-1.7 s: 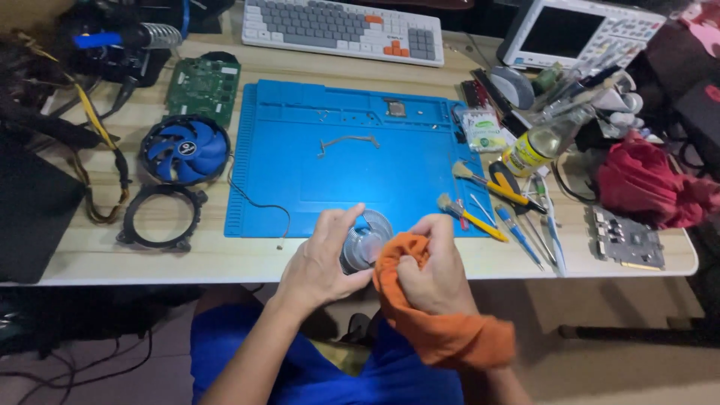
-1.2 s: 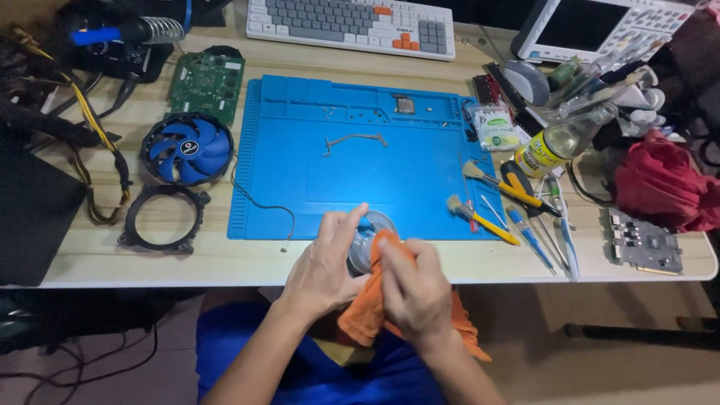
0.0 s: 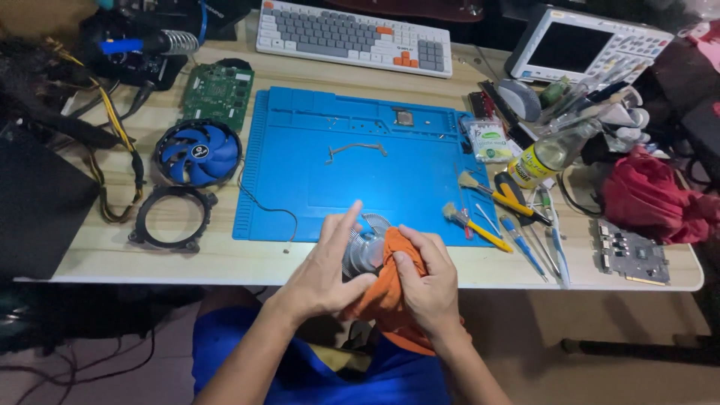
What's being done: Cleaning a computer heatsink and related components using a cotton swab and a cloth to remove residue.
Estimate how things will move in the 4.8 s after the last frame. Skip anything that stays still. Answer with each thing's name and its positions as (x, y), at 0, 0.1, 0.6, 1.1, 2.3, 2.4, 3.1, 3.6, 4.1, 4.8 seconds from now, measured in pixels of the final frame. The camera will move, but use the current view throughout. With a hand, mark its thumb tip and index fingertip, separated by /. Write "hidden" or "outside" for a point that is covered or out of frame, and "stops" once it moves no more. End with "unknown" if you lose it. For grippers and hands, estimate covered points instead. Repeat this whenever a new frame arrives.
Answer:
round aluminum heatsink: (366, 247) (362, 245) (363, 252) (355, 255) (352, 264) (353, 265) (364, 258) (359, 265) stops
orange cloth: (390, 292) (387, 296) (395, 295) (394, 313) (386, 316) (386, 319) (385, 312) (406, 314) (383, 313) (450, 335)
left hand: (373, 275)/(356, 201) (374, 265)/(334, 194) (339, 243)/(356, 205) (332, 248)/(352, 206) (318, 250)/(364, 221) (317, 249)/(363, 219) (328, 235)/(374, 211) (319, 235)/(369, 213) (319, 235)/(369, 216) (315, 239)/(366, 218)
right hand: (401, 253)/(401, 228) (403, 253)/(404, 228) (398, 258)/(395, 234) (398, 285)/(391, 267) (387, 284)/(378, 270) (383, 289)/(374, 274) (387, 278)/(394, 249) (417, 263)/(414, 242) (395, 278)/(384, 262) (367, 334)/(365, 255)

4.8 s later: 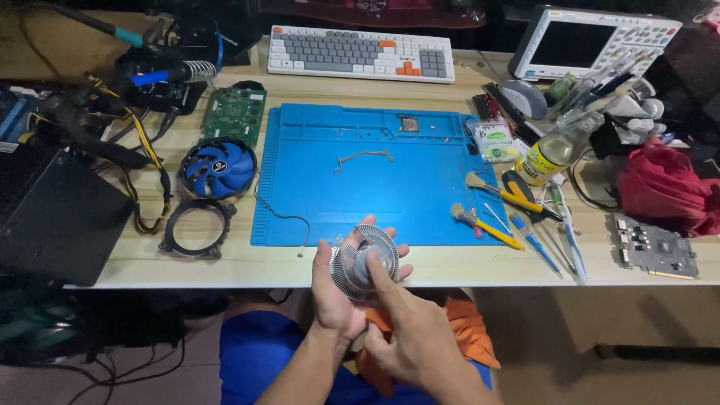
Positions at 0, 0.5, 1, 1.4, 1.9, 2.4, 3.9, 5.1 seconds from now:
round aluminum heatsink: (363, 262) (362, 269) (365, 271) (367, 273) (366, 274) (369, 277) (373, 279) (362, 272)
orange cloth: (456, 328) (457, 335) (461, 334) (461, 332) (462, 333) (395, 318) (405, 317) (452, 332)
left hand: (322, 239)/(372, 220) (320, 245)/(376, 225) (322, 247)/(377, 228) (324, 249)/(377, 233) (325, 250)/(378, 233) (335, 263)/(378, 236) (344, 254)/(390, 240) (328, 254)/(373, 234)
right hand: (376, 330)/(370, 254) (382, 330)/(369, 261) (389, 331)/(376, 261) (391, 346)/(371, 283) (387, 346)/(364, 284) (394, 299)/(386, 281) (402, 290)/(393, 270) (389, 328)/(372, 312)

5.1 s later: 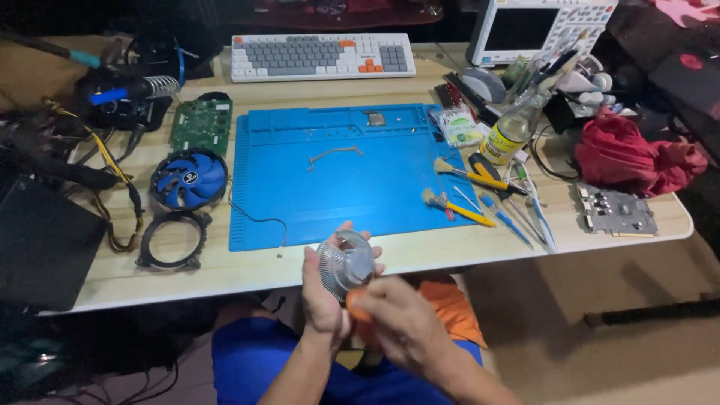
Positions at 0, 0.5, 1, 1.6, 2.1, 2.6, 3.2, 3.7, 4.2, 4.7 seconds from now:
round aluminum heatsink: (345, 264) (333, 273) (352, 280) (369, 278) (355, 286) (365, 295) (386, 310) (382, 293) (348, 273) (369, 269)
orange cloth: (433, 309) (475, 331) (435, 327) (472, 329) (405, 307) (482, 371) (447, 341) outside (639, 137) (639, 147)
left hand: (309, 250)/(353, 227) (295, 262)/(336, 230) (318, 264)/(357, 238) (330, 263)/(378, 236) (335, 274)/(376, 247) (326, 280)/(374, 247) (354, 290)/(397, 265) (350, 272)/(388, 247) (342, 252)/(352, 240) (336, 252)/(374, 235)
right hand: (374, 313)/(356, 299) (546, 313)/(527, 300) (437, 353)/(458, 290) (482, 341)/(461, 310) (410, 323)/(414, 273) (525, 399)/(531, 374) (442, 384)/(474, 333) outside (617, 159)/(689, 129) (627, 169)/(700, 137)

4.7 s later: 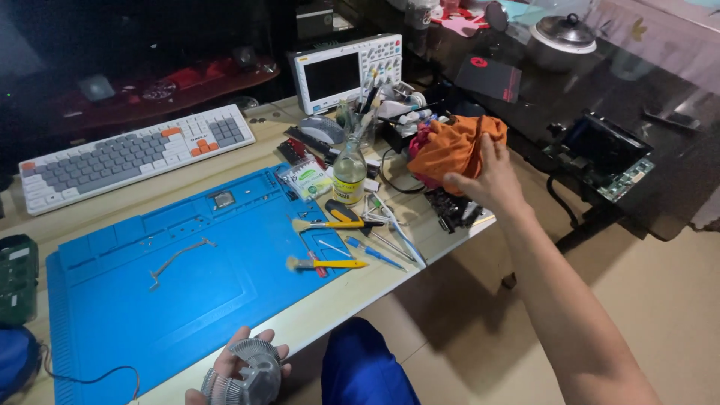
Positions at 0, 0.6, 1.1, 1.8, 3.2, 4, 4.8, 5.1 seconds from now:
round aluminum heatsink: (245, 376) (240, 364) (220, 359) (208, 307) (203, 306) (209, 294) (214, 288) (216, 283)
orange cloth: (456, 150) (446, 137) (427, 160) stops
left hand: (191, 383)/(245, 330) (232, 343)/(237, 332) (156, 361)/(216, 319) (156, 295)/(204, 278) (202, 304)/(191, 282) (177, 312)/(191, 278) (189, 302)/(195, 278) (200, 303)/(201, 284)
right hand: (448, 176)/(486, 134) (446, 156)/(457, 128) (489, 119)/(491, 115) (221, 361)/(229, 272) (212, 343)/(218, 276) (245, 311)/(225, 310) (224, 325)/(222, 309) (228, 316)/(224, 302)

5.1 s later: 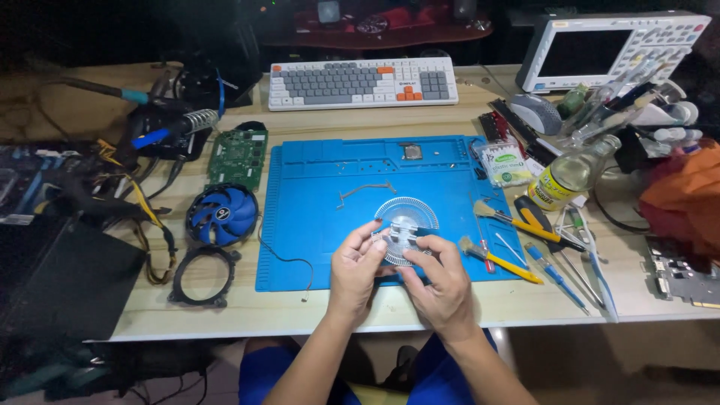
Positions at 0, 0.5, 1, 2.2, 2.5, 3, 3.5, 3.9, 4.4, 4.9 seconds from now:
round aluminum heatsink: (404, 231) (343, 205) (303, 176) (313, 180) (315, 181) (312, 178) (308, 174) stops
thin metal retention clip: (367, 188) (367, 188) (367, 188) (367, 188) (367, 188) (367, 188) (367, 188) (372, 186) (392, 205) (411, 259)
left hand: (381, 241)/(382, 224) (325, 221)/(321, 206) (279, 173)/(279, 167) (311, 212)/(300, 200) (311, 212)/(300, 200) (314, 209)/(299, 197) (314, 200)/(297, 190) (354, 208)/(356, 194) (375, 222)/(379, 214) (391, 266)/(396, 258)
right hand: (404, 266)/(406, 252) (410, 262)/(412, 242) (404, 259)/(404, 248) (406, 258)/(403, 252) (406, 258)/(403, 252) (406, 258)/(403, 254) (406, 259)/(403, 254) (406, 258)/(402, 254) (413, 255)/(410, 250) (427, 245)/(427, 235)

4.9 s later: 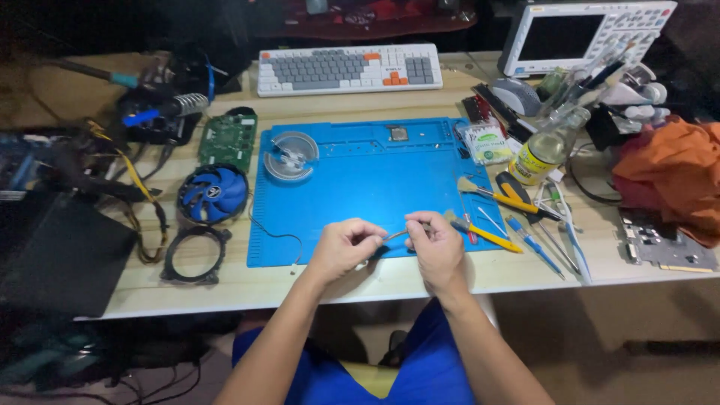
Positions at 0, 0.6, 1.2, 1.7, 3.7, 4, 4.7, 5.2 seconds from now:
orange cloth: (672, 174) (672, 174) (672, 174) (672, 174) hidden outside outside outside
thin metal retention clip: (396, 235) (393, 230) (389, 238) (376, 230) (371, 259) (406, 334) (389, 340) (395, 352)
left hand: (377, 242)/(382, 234) (369, 240)/(370, 221) (359, 223)/(363, 221) (346, 212)/(352, 218) (365, 235)/(360, 212) (401, 295)/(406, 279) (393, 339)/(393, 314) (397, 346)/(397, 323)
right hand: (411, 221)/(411, 212) (419, 220)/(417, 215) (419, 222)/(425, 204) (404, 230)/(402, 229) unknown

